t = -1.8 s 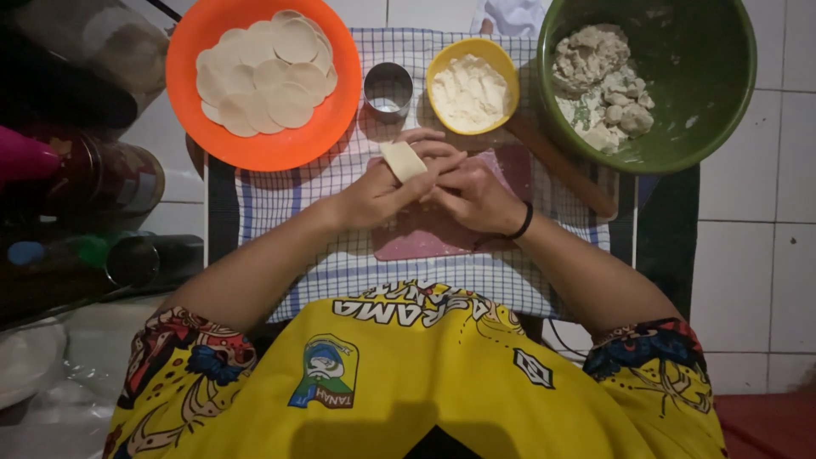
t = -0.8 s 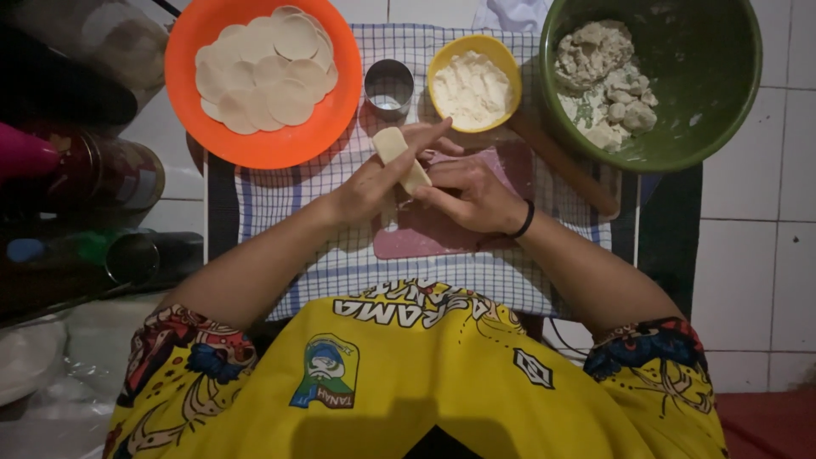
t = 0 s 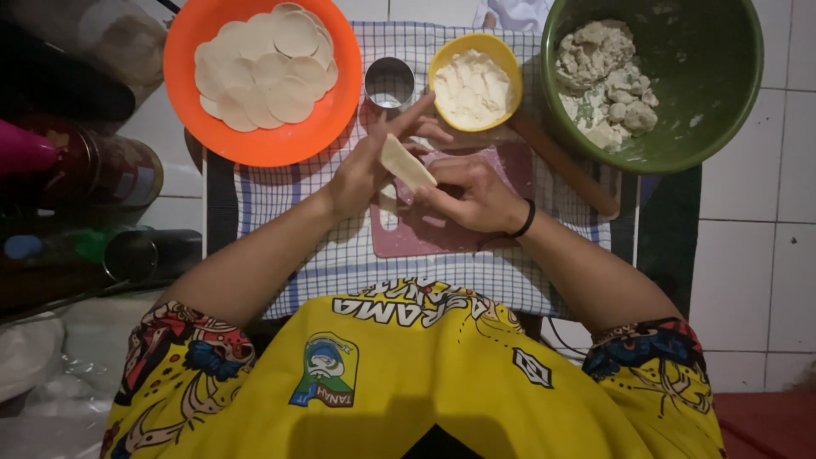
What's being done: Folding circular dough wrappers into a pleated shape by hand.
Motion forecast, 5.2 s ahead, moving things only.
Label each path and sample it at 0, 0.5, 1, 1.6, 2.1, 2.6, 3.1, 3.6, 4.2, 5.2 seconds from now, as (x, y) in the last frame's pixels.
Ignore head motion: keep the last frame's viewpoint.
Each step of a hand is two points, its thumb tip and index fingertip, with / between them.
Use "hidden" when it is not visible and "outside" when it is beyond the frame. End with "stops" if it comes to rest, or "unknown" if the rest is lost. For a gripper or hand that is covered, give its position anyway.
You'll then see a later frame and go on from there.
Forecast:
pale piece of dough: (407, 164) (427, 150) (431, 144) (429, 148) (427, 148) (427, 153) (421, 149) (427, 152) (429, 145) (427, 160)
left hand: (383, 116)/(435, 91) (424, 157)/(443, 153) (418, 131)/(426, 135) (413, 139)/(442, 121) (410, 142)/(447, 121) (437, 174)/(445, 120) (423, 158)/(442, 119) (425, 158)/(443, 124) (425, 149)/(426, 148) (429, 159)/(425, 156)
right hand: (419, 190)/(429, 205) (449, 156)/(448, 179) (461, 146)/(445, 167) (430, 164)/(435, 174) (426, 162)/(432, 177) (425, 165)/(432, 177) (426, 170)/(422, 170) (436, 164)/(427, 152) (428, 155)/(421, 138) (424, 174)/(422, 174)

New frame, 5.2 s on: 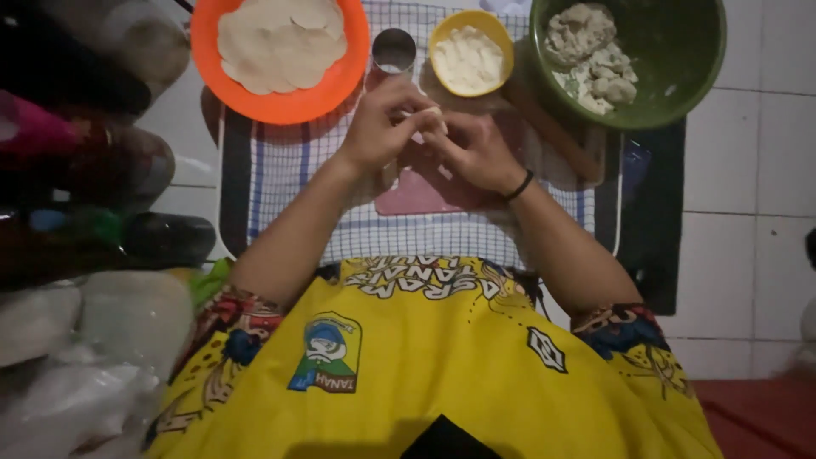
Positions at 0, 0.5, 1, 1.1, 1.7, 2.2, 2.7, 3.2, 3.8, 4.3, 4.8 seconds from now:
pale piece of dough: (433, 121) (437, 113) (434, 115) (439, 118) (439, 118) (439, 114) (437, 125) (437, 126) (434, 111) (423, 94) (427, 103)
left hand: (436, 119)/(432, 115) (428, 113)/(428, 111) (433, 120)/(436, 109) (433, 120)/(434, 113) (432, 121)/(437, 114) (429, 110)/(434, 109) (433, 123)/(433, 121) (435, 124)/(432, 120) (431, 116)/(438, 92) (428, 109)/(426, 78) (422, 100)/(425, 75)
right hand: (429, 137)/(426, 138) (432, 128)/(427, 125) (438, 129)/(431, 114) (437, 129)/(428, 116) (444, 121)/(437, 135) (440, 125)/(443, 143) (429, 142)/(427, 146) (427, 140)/(432, 146) (442, 119)/(440, 125) (431, 127)/(435, 97) (439, 124)/(434, 108)

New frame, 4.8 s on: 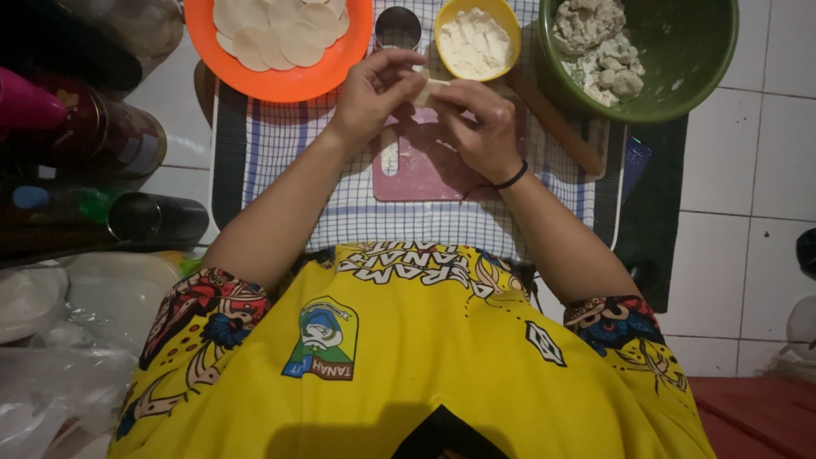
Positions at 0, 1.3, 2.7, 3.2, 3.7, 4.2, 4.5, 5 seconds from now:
pale piece of dough: (425, 88) (430, 90) (440, 93) (427, 89) (430, 96) (432, 114) stops
left hand: (419, 84)/(423, 58) (425, 83)/(431, 92) (431, 95)/(434, 93) (420, 80)/(430, 75) (425, 84)/(432, 94) (435, 95)/(440, 116) (436, 97)/(434, 116) (431, 102)/(439, 116)
right hand: (437, 110)/(432, 92) (434, 106)/(433, 96) (435, 103)/(427, 97) (426, 109)/(429, 120) (439, 101)/(443, 122) (440, 103)/(446, 128) (438, 105)/(440, 127) (441, 105)/(444, 132)

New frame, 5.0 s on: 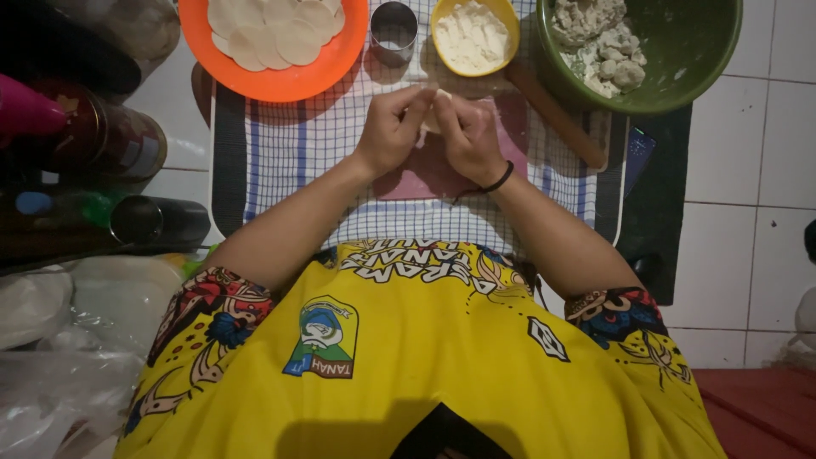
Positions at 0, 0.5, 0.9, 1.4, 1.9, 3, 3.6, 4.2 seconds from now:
pale piece of dough: (432, 111) (435, 101) (436, 94) (433, 93) (430, 112) (430, 121) stops
left hand: (430, 99)/(438, 113) (429, 92)/(439, 121) (426, 90)/(427, 121) (421, 86)/(414, 124) (420, 87)/(441, 118) (427, 92)/(433, 121) (430, 97)/(434, 124) (428, 98)/(439, 114)
right hand: (440, 101)/(444, 129) (433, 112)/(431, 127) (432, 110)/(428, 126) (431, 110)/(436, 135) (436, 110)/(442, 135) (440, 104)/(442, 126) stops

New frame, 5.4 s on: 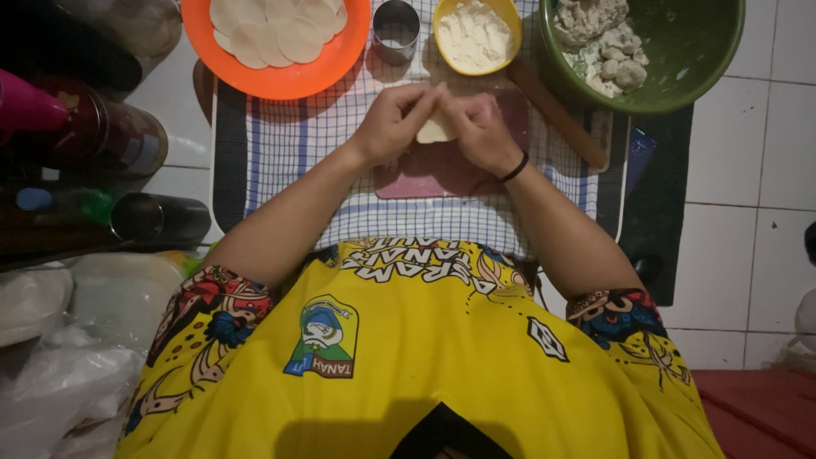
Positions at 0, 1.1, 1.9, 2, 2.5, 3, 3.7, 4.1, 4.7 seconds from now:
pale piece of dough: (436, 124) (442, 100) (441, 94) (442, 94) (447, 98) (442, 107) (431, 90) (429, 91) (437, 87)
left hand: (439, 98)/(433, 123) (437, 90)/(430, 106) (434, 88)/(435, 96) (429, 82)/(434, 88) (434, 91)/(435, 95) (435, 91)/(433, 101) (418, 66)/(426, 81) (430, 88)/(430, 87) (431, 83)/(425, 93)
right hand: (445, 103)/(453, 128) (452, 93)/(452, 121) (435, 104)/(432, 117) (438, 102)/(432, 116) (435, 105)/(432, 119) (436, 104)/(433, 122) (433, 101)/(432, 110) (430, 110)/(428, 114) (438, 99)/(427, 91)

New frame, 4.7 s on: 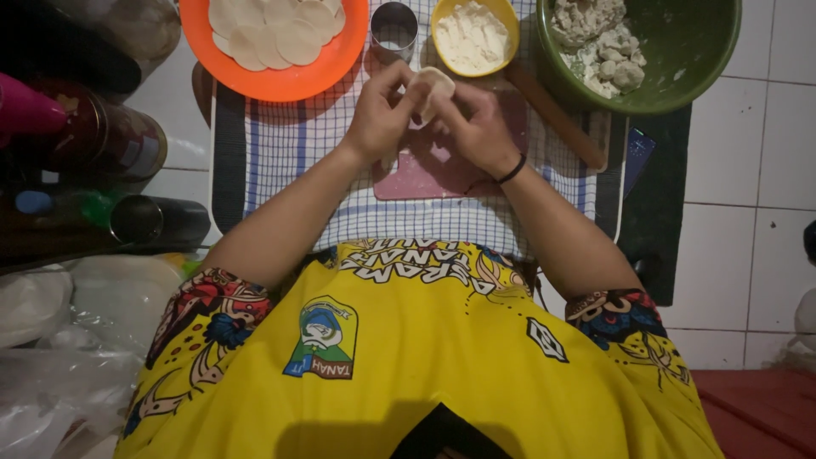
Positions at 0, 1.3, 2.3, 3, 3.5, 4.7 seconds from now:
pale piece of dough: (433, 91) (437, 98) (428, 112) (427, 93) (426, 100) (433, 107)
left hand: (427, 87)/(422, 97) (426, 89)/(434, 102) (431, 91)/(436, 120) (433, 96)/(437, 83) (427, 100)/(437, 88) (427, 97)/(429, 95)
right hand: (435, 103)/(424, 94) (422, 121)/(419, 137) (435, 115)/(428, 133) (429, 110)/(422, 123) (419, 123)/(421, 132) (424, 115)/(428, 134)

